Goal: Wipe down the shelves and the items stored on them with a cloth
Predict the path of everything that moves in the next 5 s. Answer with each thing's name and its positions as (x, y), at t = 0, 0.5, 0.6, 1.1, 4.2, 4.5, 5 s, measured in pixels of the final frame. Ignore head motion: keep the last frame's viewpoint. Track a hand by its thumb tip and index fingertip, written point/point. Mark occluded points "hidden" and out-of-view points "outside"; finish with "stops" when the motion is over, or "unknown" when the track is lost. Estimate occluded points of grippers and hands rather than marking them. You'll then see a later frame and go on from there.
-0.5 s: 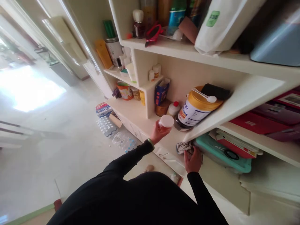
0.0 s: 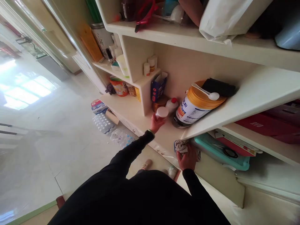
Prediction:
clear jar with white lid: (161, 115) (162, 113) (163, 113) (163, 113) (160, 87) stops
open blue carton: (158, 87) (158, 87) (158, 87) (158, 87) (146, 108) (156, 117) (166, 113)
left hand: (167, 121)/(159, 113) (167, 119)/(159, 111) (167, 119)/(159, 111) (167, 119)/(159, 110) (144, 118)/(142, 114) (153, 122)/(153, 116) (160, 116)/(160, 113)

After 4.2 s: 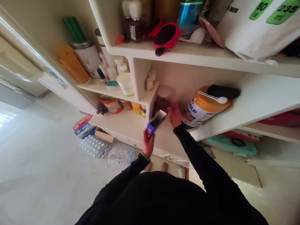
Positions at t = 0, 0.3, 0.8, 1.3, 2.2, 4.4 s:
grey cleaning cloth: hidden (201, 151) (201, 151) (201, 151) (155, 133) (235, 185)
open blue carton: (156, 122) (165, 129) (170, 121) stops
left hand: (154, 134)/(149, 129) (162, 134)/(159, 127) (163, 125)/(162, 122) unknown

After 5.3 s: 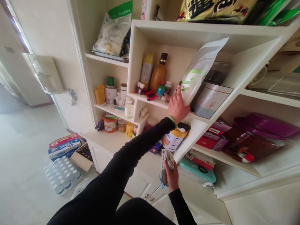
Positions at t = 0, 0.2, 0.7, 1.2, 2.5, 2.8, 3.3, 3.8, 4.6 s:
grey cleaning cloth: (166, 164) (166, 164) (164, 167) (162, 166) hidden (170, 175) stops
large white pouch: (199, 70) (199, 68) (187, 71) (172, 71) (170, 163) (162, 179) (157, 199) (159, 201) (166, 193)
left hand: (188, 105)/(178, 85) (185, 103)/(177, 84) (186, 104)/(173, 84) (183, 108)/(166, 88) (158, 181)/(160, 160) (163, 173)/(163, 153) (165, 180)/(164, 184) (169, 185)/(168, 187) (169, 174)/(168, 179)
right hand: (165, 160)/(167, 156) (165, 160)/(167, 157) (163, 165)/(166, 161) (160, 168)/(162, 162) (200, 155)/(195, 152) (177, 172)/(177, 173) (171, 187)/(170, 186) (171, 188)/(169, 189) (177, 185)/(178, 183)

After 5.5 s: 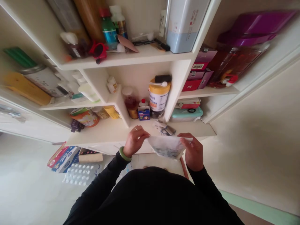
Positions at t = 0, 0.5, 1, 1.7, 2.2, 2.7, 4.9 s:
large white pouch: (167, 146) (161, 141) (189, 131) (231, 112) (243, 108) (236, 111) hidden
left hand: (149, 134)/(151, 136) (147, 127)/(146, 131) (177, 107)/(177, 112) (196, 106)/(201, 100) (193, 105)/(194, 105) (190, 106)/(192, 105) (192, 106)/(193, 103)
right hand: (181, 137)/(179, 138) (187, 150)/(184, 129) (179, 151)/(177, 144) (213, 122)/(224, 121) (225, 116)/(229, 116) (213, 115)/(218, 114) unknown

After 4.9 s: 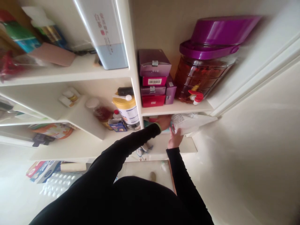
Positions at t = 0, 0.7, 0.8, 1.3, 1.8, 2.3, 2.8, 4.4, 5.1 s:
grey cleaning cloth: (144, 149) (144, 149) (144, 149) (137, 148) (132, 149) stops
large white pouch: hidden (190, 130) (190, 129) (180, 131) stops
pale blue and silver tea tin: (106, 34) (106, 34) (106, 34) (106, 34) (106, 34) (106, 34) (106, 34) (65, 110) (113, 140)
red children's sunglasses: (8, 67) (8, 67) (8, 67) (8, 67) (8, 67) (8, 67) (8, 67) (18, 75) (5, 74)
left hand: (168, 120)/(170, 117) (170, 125)/(172, 117) (166, 132)/(168, 125) (132, 150)/(135, 143) (59, 106)/(62, 91) (69, 92)/(71, 81) (64, 92)/(64, 82) (16, 82)/outside outside

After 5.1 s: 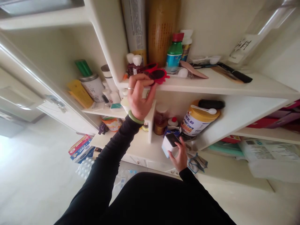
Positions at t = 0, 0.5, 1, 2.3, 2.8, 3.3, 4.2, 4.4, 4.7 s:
grey cleaning cloth: (197, 162) (197, 162) (197, 162) (197, 162) (197, 162) (189, 151) (175, 145) (173, 145) (172, 140)
red children's sunglasses: (156, 74) (154, 76) (150, 78) (155, 140) (158, 146) (159, 145) (157, 140) stops
small white scoop in clear wrap: (181, 73) (181, 73) (181, 73) (203, 132) (184, 151) hidden hidden hidden hidden
left hand: (153, 83)/(151, 82) (146, 88)/(143, 87) (143, 88)/(142, 89) (148, 151)/(146, 151) (157, 151)/(156, 152) (156, 153)/(157, 153) (176, 150)/(170, 139) unknown
right hand: (170, 150)/(174, 143) (168, 150)/(173, 144) (168, 151)/(177, 141) (195, 128)/(194, 120) (183, 146)/(186, 148) (187, 155)/(188, 149) (175, 150)/(176, 140) (172, 147)/(170, 140) (172, 141)/(171, 135)

